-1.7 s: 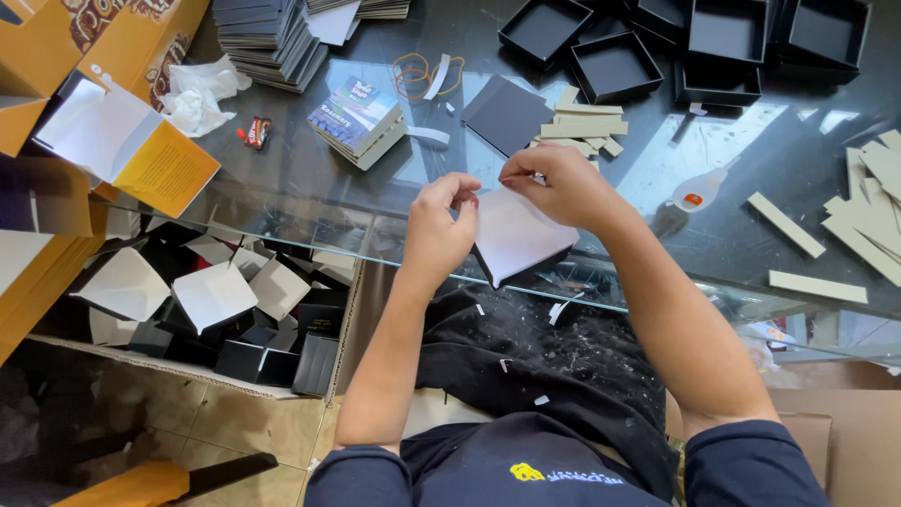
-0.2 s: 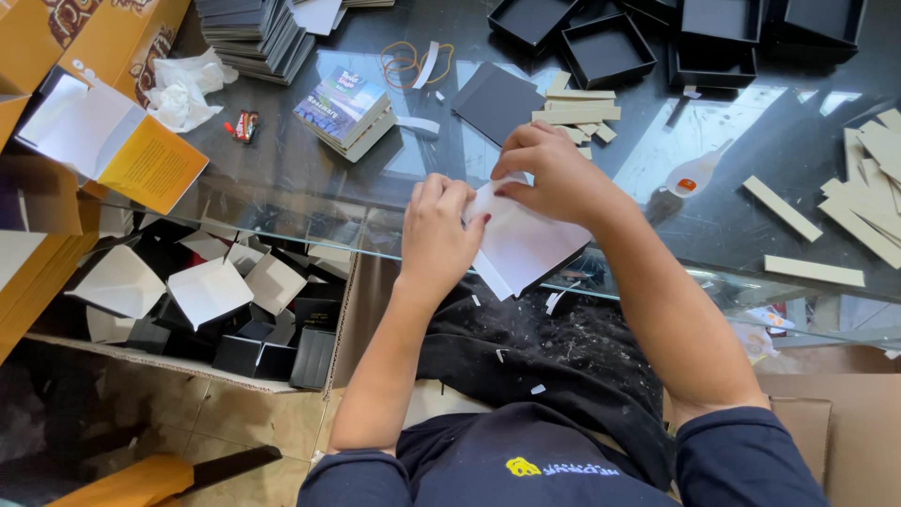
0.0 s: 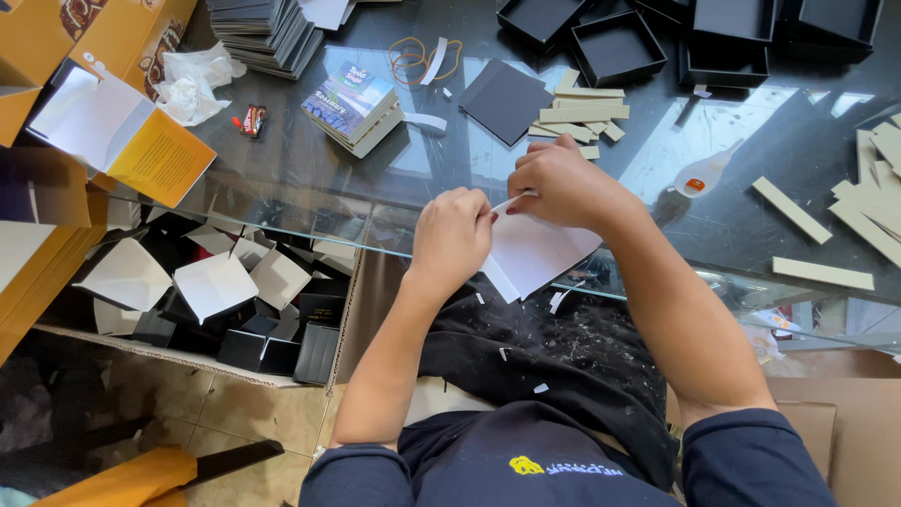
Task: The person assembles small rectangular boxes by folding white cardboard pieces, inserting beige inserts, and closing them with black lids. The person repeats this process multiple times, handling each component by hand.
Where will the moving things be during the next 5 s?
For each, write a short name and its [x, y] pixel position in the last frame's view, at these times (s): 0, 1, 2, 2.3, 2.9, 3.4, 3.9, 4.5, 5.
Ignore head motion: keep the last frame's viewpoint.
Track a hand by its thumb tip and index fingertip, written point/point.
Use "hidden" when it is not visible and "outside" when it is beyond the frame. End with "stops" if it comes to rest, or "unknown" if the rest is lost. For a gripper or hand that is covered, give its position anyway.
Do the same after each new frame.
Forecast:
black and white folding cardboard box: [535, 246] [533, 248] [523, 249] [526, 253] [505, 222] [521, 211] [500, 203] [498, 214] [497, 218]
square beige insert card with printed back: [348, 99] [348, 99] [348, 99] [348, 99] [348, 99] [348, 99] [352, 95] [357, 87] [410, 133]
left hand: [488, 217]/[479, 223] [490, 213]/[484, 213] [481, 215]/[469, 199] [478, 211]/[473, 220] [471, 212]/[451, 202] [505, 249]/[500, 244] [371, 124]/[350, 98] [356, 113]/[353, 109] [378, 157]/[386, 162]
right hand: [511, 210]/[507, 202] [517, 202]/[515, 201] [504, 198]/[497, 186] [502, 200]/[505, 202] [513, 190]/[516, 180] [544, 176]/[559, 181] [523, 194]/[551, 199] [516, 187]/[529, 152] [525, 190]/[535, 164]

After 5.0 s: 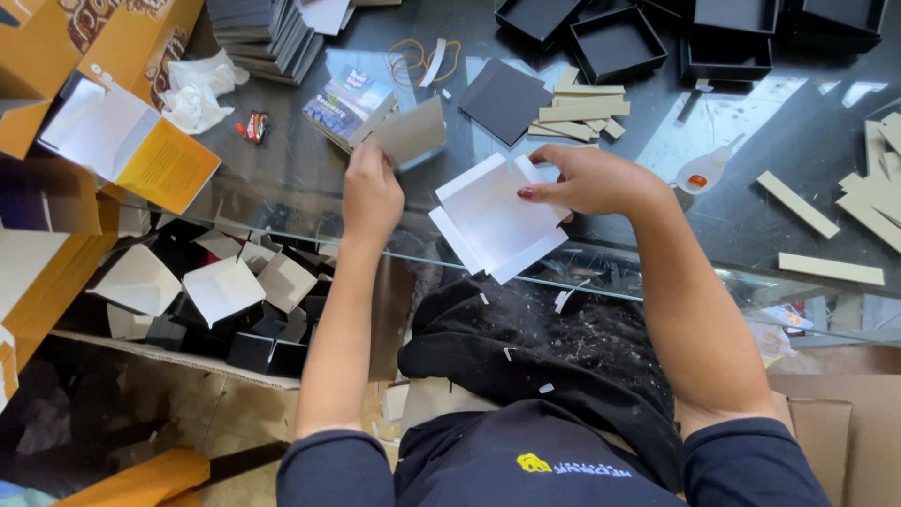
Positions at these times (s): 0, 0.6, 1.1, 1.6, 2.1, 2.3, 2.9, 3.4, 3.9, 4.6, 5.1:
black and white folding cardboard box: [498, 217] [512, 222] [512, 222] [497, 228] [503, 221] [502, 220] [497, 212] [514, 218] [535, 218] [531, 215] [518, 199]
square beige insert card with printed back: [411, 134] [482, 107] [514, 110] [508, 205] [506, 211] [501, 218] [500, 218] [507, 224] [534, 222] [530, 219] [512, 201]
long beige cardboard strip: [831, 269] [831, 269] [831, 269] [831, 269] [831, 269] [831, 269] [831, 269] [831, 269] [797, 287] [632, 262] [516, 244]
left hand: [380, 158]/[388, 163] [456, 155]/[465, 168] [487, 166]/[491, 162] [451, 212]/[442, 196] [451, 206]/[449, 192] [450, 205]/[450, 193] [454, 202]/[452, 190] [465, 206]/[464, 187] [474, 185]/[471, 169] [501, 271]/[508, 204] [498, 259]/[517, 222]
right hand: [527, 189]/[536, 162] [536, 139]/[533, 107] [534, 125]/[532, 134] [542, 199]/[562, 206] [534, 203]/[546, 212] [529, 213]/[540, 221] [532, 201]/[525, 155] [509, 278]/[519, 235] [808, 336]/[806, 296] [586, 226]/[579, 234] [532, 234]/[529, 242]

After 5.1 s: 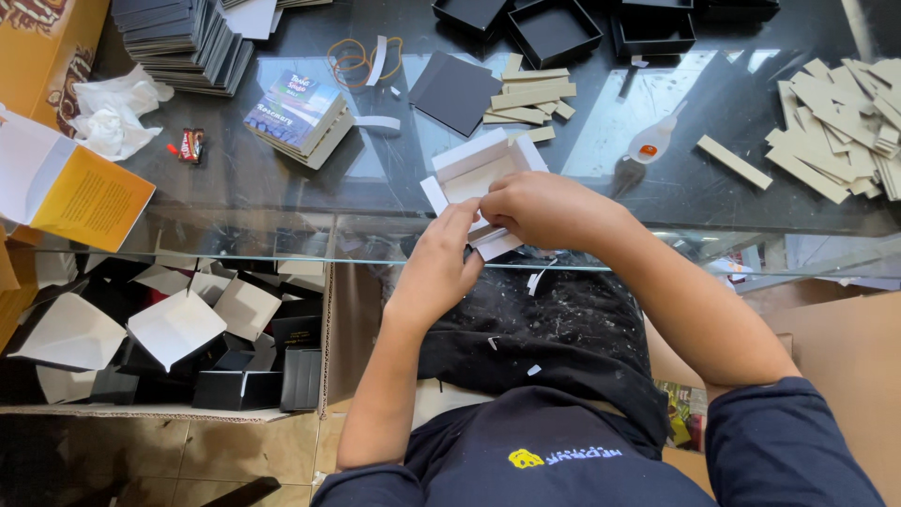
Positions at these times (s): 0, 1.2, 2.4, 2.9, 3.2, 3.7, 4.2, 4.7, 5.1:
black and white folding cardboard box: [481, 186] [513, 204] [501, 214] [499, 219] [505, 219] [496, 227] [490, 224] [477, 228] [481, 230]
square beige insert card with printed back: [476, 189] [512, 209] [497, 214] [497, 219] [502, 226] [492, 235] [486, 232] [481, 244] [484, 243]
long beige cardboard strip: [735, 162] [732, 158] [491, 173] [498, 177] [518, 202] [515, 215] [509, 213] [487, 192] [500, 193]
short beige cardboard strip: hidden hidden hidden hidden hidden hidden [538, 129] [480, 217] [492, 227]
left hand: [470, 249]/[484, 209] [487, 266]/[492, 255] [516, 263]/[498, 253] [522, 287]/[500, 260] [521, 287]/[490, 261] [495, 291]/[469, 268] [495, 284]/[462, 262] stops
right hand: [499, 220]/[498, 228] [747, 175]/[763, 154] [528, 185]/[521, 178] [519, 178]/[515, 162] [500, 143]/[501, 125] [541, 115]/[549, 115] [560, 154]/[577, 160] [509, 226]/[503, 220] [522, 227]/[510, 228]

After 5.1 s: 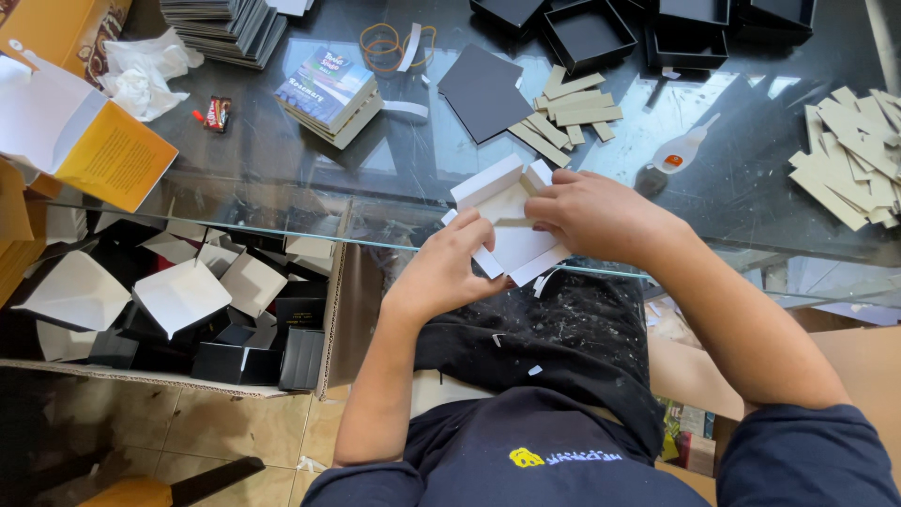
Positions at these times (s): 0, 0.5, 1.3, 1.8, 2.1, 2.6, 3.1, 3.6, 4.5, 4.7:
black and white folding cardboard box: [507, 223] [507, 220] [512, 220] [529, 199] [526, 188] [524, 191] [544, 215] [545, 212] stops
square beige insert card with printed back: [508, 237] [505, 220] [508, 218] [526, 195] [518, 183] hidden hidden hidden hidden hidden
long beige cardboard strip: [529, 187] [533, 187] [542, 188] [562, 184] [560, 171] hidden hidden hidden hidden hidden
short beige cardboard strip: [514, 223] [512, 253] [527, 258] hidden hidden hidden hidden hidden hidden hidden
left hand: [508, 278]/[485, 252] [504, 284]/[489, 250] [504, 282]/[514, 262] [499, 270]/[509, 209] [499, 260]/[483, 187] [487, 232]/[464, 175] [498, 239]/[490, 218] [499, 234]/[492, 214] stops
right hand: [545, 225]/[532, 225] [541, 233]/[542, 244] [550, 245]/[543, 249] [530, 272]/[513, 248] [529, 255]/[517, 248] [492, 275]/[508, 226] [510, 270]/[526, 248] [529, 272]/[548, 257] [558, 217]/[601, 156] [563, 247]/[597, 226]

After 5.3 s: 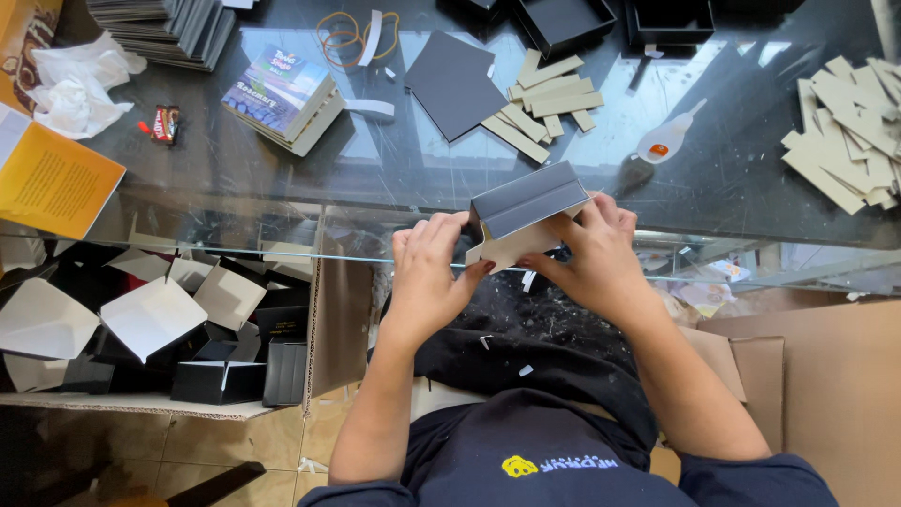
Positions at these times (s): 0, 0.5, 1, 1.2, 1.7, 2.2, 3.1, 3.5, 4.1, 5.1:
black and white folding cardboard box: [527, 215] [529, 186] [525, 142] [522, 133] [528, 169] [525, 160] [455, 186] [477, 201] [474, 212] [470, 186]
square beige insert card with printed back: hidden [523, 174] [523, 149] [517, 139] hidden hidden [455, 191] [477, 195] [474, 211] [462, 183]
short beige cardboard strip: hidden hidden hidden hidden hidden hidden [558, 77] [480, 210] [488, 247] [474, 223]
left hand: [489, 269]/[472, 233] [504, 274]/[459, 242] [463, 203]/[441, 160] [451, 184]/[444, 156] [461, 208]/[464, 203] [461, 202]/[456, 212] [481, 262]/[462, 232] [482, 274]/[458, 228] [476, 280]/[468, 251] [459, 236]/[395, 159]
right hand: [519, 264]/[546, 235] [553, 232]/[560, 232] [502, 255]/[506, 240] [489, 209]/[502, 181] [516, 219]/[493, 199] [510, 222]/[484, 193] [569, 96]/[566, 90] [518, 201]/[506, 205] [522, 229]/[515, 235] [506, 220]/[482, 210]

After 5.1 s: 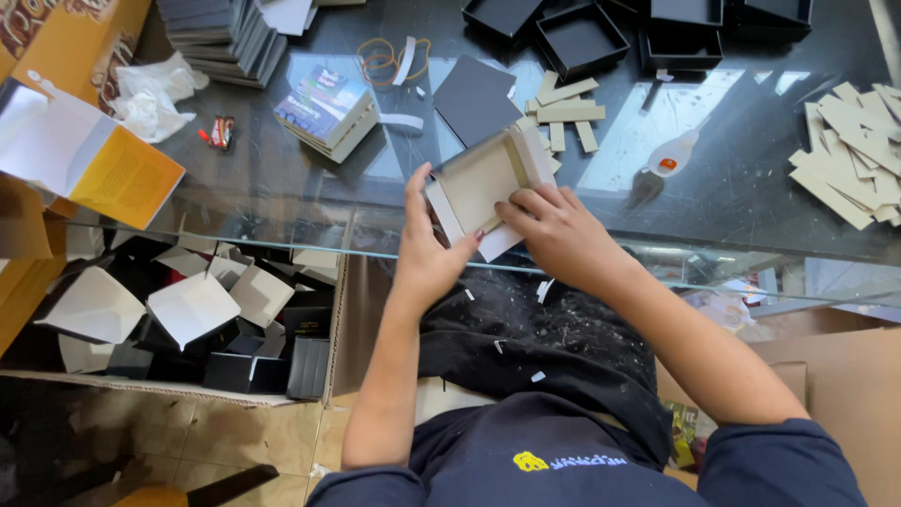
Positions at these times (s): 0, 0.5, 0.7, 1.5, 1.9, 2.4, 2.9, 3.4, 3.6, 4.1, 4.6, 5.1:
black and white folding cardboard box: [490, 190] [527, 211] [523, 209] [524, 213] [522, 211] [531, 208] [526, 202] [528, 204] [530, 206] [523, 206] [528, 212] [531, 217]
square beige insert card with printed back: [483, 187] hidden hidden hidden hidden [527, 216] [522, 205] [525, 205] [525, 209] [520, 212] [525, 220] [528, 224]
left hand: [478, 233]/[424, 162] [491, 242]/[474, 203] [491, 245]/[469, 200] [480, 236]/[480, 210] [478, 232]/[478, 212] [520, 272]/[506, 228] [502, 236]/[504, 224] [505, 233]/[506, 232] [515, 263]/[511, 255] [500, 260]/[510, 256] [541, 290]/[529, 273] [529, 273]/[524, 247]
right hand: [522, 223]/[500, 212] [534, 254]/[539, 252] [533, 263]/[532, 251] [543, 217]/[557, 182] [538, 214]/[548, 182] [554, 259]/[551, 205] [552, 225]/[541, 226] [544, 254]/[547, 243] [544, 253]/[547, 244] [557, 261]/[563, 248] [543, 291]/[547, 283] [562, 242]/[558, 240]

